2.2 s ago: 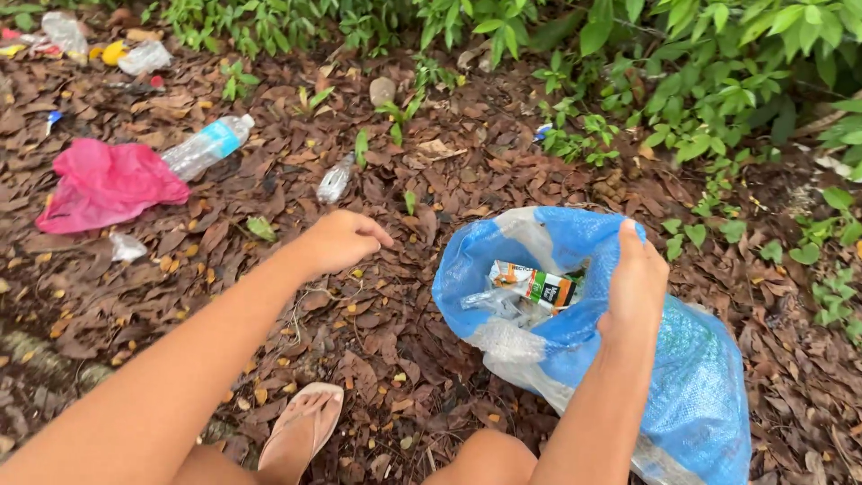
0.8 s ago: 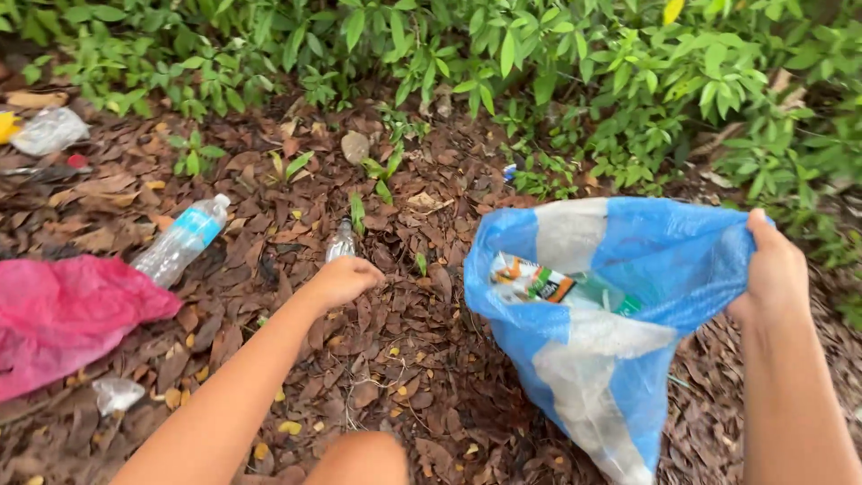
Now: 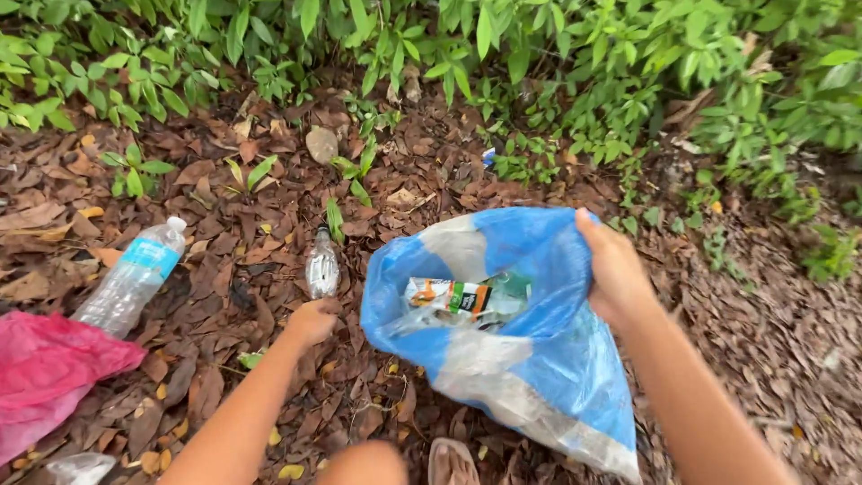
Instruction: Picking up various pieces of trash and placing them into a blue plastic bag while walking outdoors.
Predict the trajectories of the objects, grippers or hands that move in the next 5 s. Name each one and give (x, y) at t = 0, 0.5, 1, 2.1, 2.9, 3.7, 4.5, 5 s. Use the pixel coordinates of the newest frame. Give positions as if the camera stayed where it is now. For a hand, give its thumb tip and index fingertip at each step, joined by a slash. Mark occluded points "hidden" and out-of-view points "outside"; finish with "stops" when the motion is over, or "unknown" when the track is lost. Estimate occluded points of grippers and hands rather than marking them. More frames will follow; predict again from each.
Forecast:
blue and white woven sack: (505, 330) (461, 321) (461, 316) (454, 322) (491, 317) (490, 272) (212, 330) (159, 340)
small clear bottle with black cap: (322, 265) (322, 265) (307, 265) (289, 310) (399, 253) (352, 266) (53, 333) outside
left hand: (334, 314)/(339, 306) (324, 322)/(322, 298) (343, 321)/(323, 294) (316, 358)/(310, 324) (345, 306)/(360, 281) (338, 276)/(346, 259) (17, 419)/(29, 399) (69, 475)/(81, 448)
right hand: (585, 216)/(563, 230) (545, 233)/(522, 245) (553, 228)/(528, 238) (517, 227)/(497, 236) (540, 209)/(529, 234) (675, 133)/(653, 138) (270, 186)/(250, 197) (196, 231)/(178, 253)

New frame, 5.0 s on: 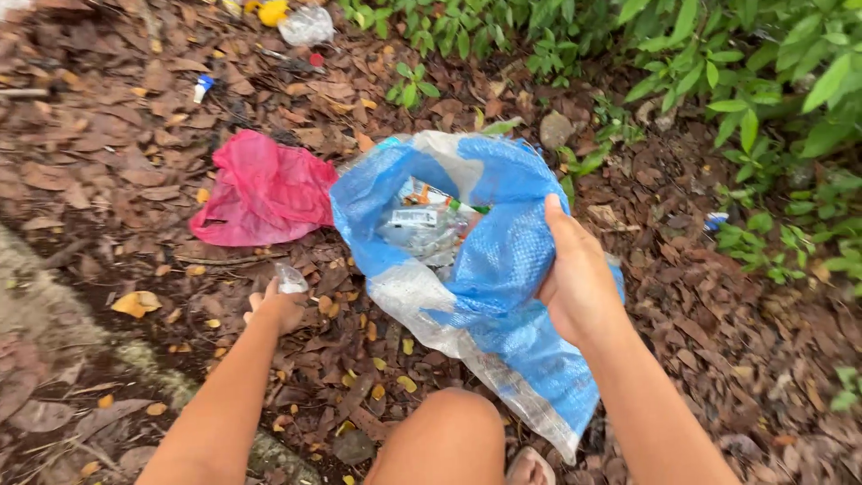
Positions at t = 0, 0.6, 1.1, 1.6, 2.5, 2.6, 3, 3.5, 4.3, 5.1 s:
blue and white woven sack: (471, 269) (477, 261) (491, 267) (511, 267) hidden hidden hidden hidden hidden hidden
small clear bottle with black cap: (420, 222) (431, 219) (437, 219) (488, 228) hidden hidden hidden hidden hidden hidden
small clear plastic scrap: (290, 279) (298, 280) (355, 184) hidden hidden hidden hidden hidden hidden hidden
left hand: (298, 312)/(308, 297) (312, 311)/(303, 293) (349, 237)/(346, 200) (414, 261)/(428, 239) unknown
right hand: (556, 200)/(519, 209) (580, 197)/(537, 209) (607, 198)/(563, 209) (659, 218)/(611, 233) unknown

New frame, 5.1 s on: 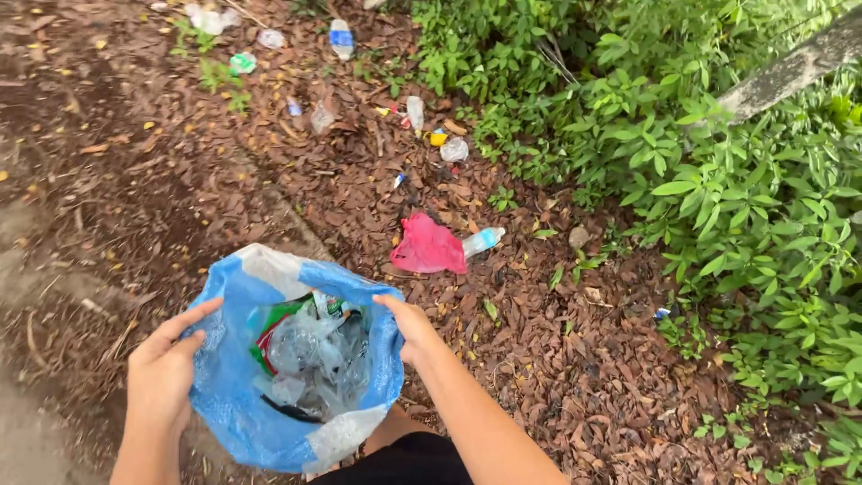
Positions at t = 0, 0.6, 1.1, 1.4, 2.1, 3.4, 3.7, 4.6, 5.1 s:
blue and white woven sack: (296, 358) (377, 248) (458, 260) (490, 291) (513, 351) (509, 332) stops
pink plastic bag: (428, 247) (428, 247) (428, 247) (428, 247) (428, 247) (475, 278) (513, 254) (506, 320) (506, 278)
left hand: (203, 339)/(212, 307) (333, 199)/(344, 188) (413, 207)/(434, 203) (466, 224)/(486, 226) (473, 262)/(480, 267) (479, 277)/(488, 277) (504, 251)/(514, 252) (494, 370)/(494, 380) (500, 282)/(508, 287)
right hand: (377, 297)/(367, 302) (456, 250)/(444, 257) (536, 298)/(522, 302) (566, 357)/(550, 361) (556, 393)/(535, 400) (541, 339)/(530, 339) (542, 336)/(529, 337) (546, 336)/(534, 336) (547, 334)/(537, 332)

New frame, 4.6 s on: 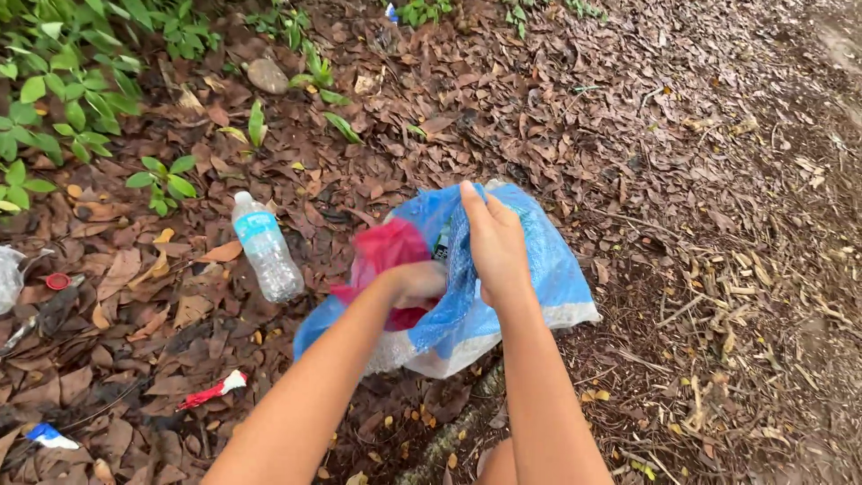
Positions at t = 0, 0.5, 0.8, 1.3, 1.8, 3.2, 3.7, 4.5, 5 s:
blue and white woven sack: (465, 283) (453, 281) (457, 272) (443, 275) (443, 263) (448, 258) (469, 257) (441, 258) (435, 268)
pink plastic bag: (388, 267) (361, 285) (365, 283) (365, 282) (344, 263) (340, 267) (367, 280) (361, 281) (330, 295)
clear water bottle with light blue label: (267, 248) (267, 248) (267, 248) (267, 248) (267, 248) (235, 282) (265, 339) (388, 249) (358, 255)
left hand: (460, 294)/(473, 295) (288, 270)/(298, 248) (329, 302)/(326, 284) (364, 259)/(366, 263) (312, 289)/(311, 266) (196, 334)/(213, 315) (196, 412)/(226, 394) (387, 268)/(408, 258) (216, 353)/(238, 351)
right hand: (468, 190)/(458, 215) (460, 187)/(446, 207) (443, 177)/(431, 201) (440, 186)/(427, 210) (430, 182)/(419, 203) (410, 174)/(408, 202) (419, 174)/(402, 190) (413, 166)/(397, 184) (386, 183)/(372, 198)

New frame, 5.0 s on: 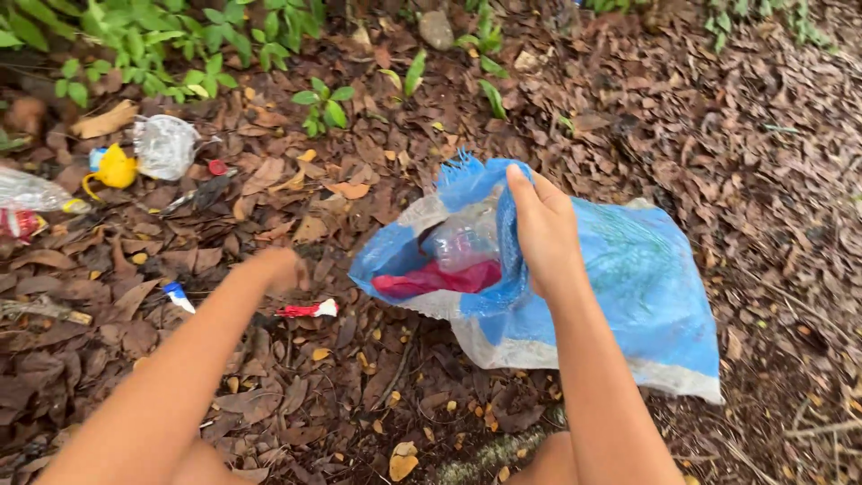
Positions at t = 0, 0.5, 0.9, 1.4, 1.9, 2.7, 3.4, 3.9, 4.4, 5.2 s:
blue and white woven sack: (539, 280) (521, 265) (525, 265) (536, 270) (538, 275) outside hidden hidden hidden hidden
pink plastic bag: (438, 279) (430, 269) (436, 271) (435, 277) (421, 278) outside hidden hidden hidden hidden
clear water bottle with light blue label: (465, 240) (454, 228) (458, 229) (460, 237) (454, 242) (404, 459) hidden hidden hidden hidden
red and white wrapper: (308, 310) (308, 310) (328, 306) (365, 205) (460, 257) hidden hidden hidden hidden hidden
left hand: (288, 282)/(306, 287) (282, 343)/(298, 324) (299, 339)/(307, 327) (339, 258)/(368, 226) (368, 249)/(406, 235) outside unknown
right hand: (517, 170)/(494, 182) (501, 165)/(482, 180) (498, 164)/(477, 173) (509, 168)/(492, 187) (523, 164)/(501, 187) outside unknown

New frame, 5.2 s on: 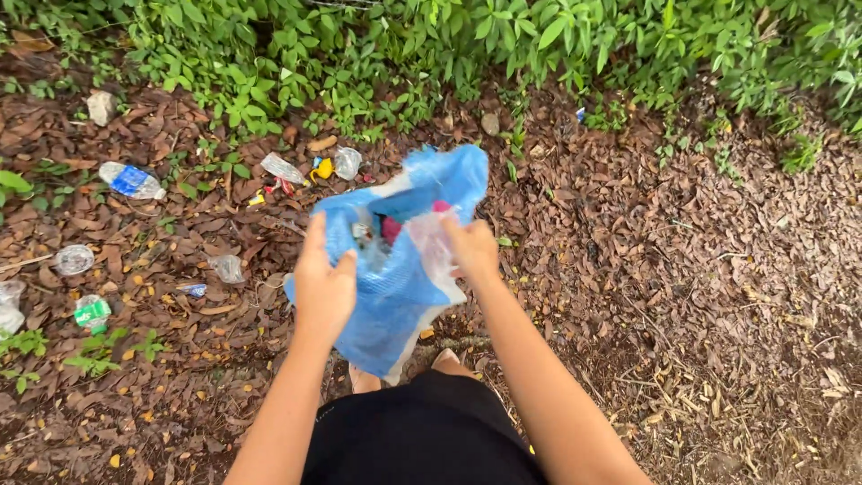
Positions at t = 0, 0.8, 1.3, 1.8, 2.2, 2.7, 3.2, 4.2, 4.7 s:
blue and white woven sack: (391, 263) (430, 282) (476, 242) (490, 239) (522, 215) (461, 205) (417, 186) (425, 189) (421, 183)
pink plastic bag: (401, 225) (459, 267) (477, 245) (451, 232) (484, 197) (443, 192) (401, 170) (408, 168) (405, 164)
clear water bottle with light blue label: hidden hidden (476, 214) (472, 213) (505, 185) (465, 185) (416, 162) hidden hidden
crumpled clear plastic cup: (347, 163) (347, 163) (347, 163) (347, 163) (347, 163) (347, 163) (347, 163) (350, 178) (365, 164)
left hand: (350, 251)/(317, 212) (403, 254)/(377, 205) (407, 249)/(383, 202) (405, 239)/(398, 207) (448, 198)/(443, 173) (337, 201)/(343, 193) (341, 217)/(343, 207) (348, 202)/(343, 195) (357, 189)/(359, 182)
right hand: (438, 225)/(456, 237) (523, 281)/(521, 275) (543, 236)/(529, 229) (572, 191)/(553, 201) (628, 188)/(613, 193) (511, 202)/(503, 210) (445, 180)/(440, 192) (444, 186)/(448, 197) (434, 177)/(431, 197)

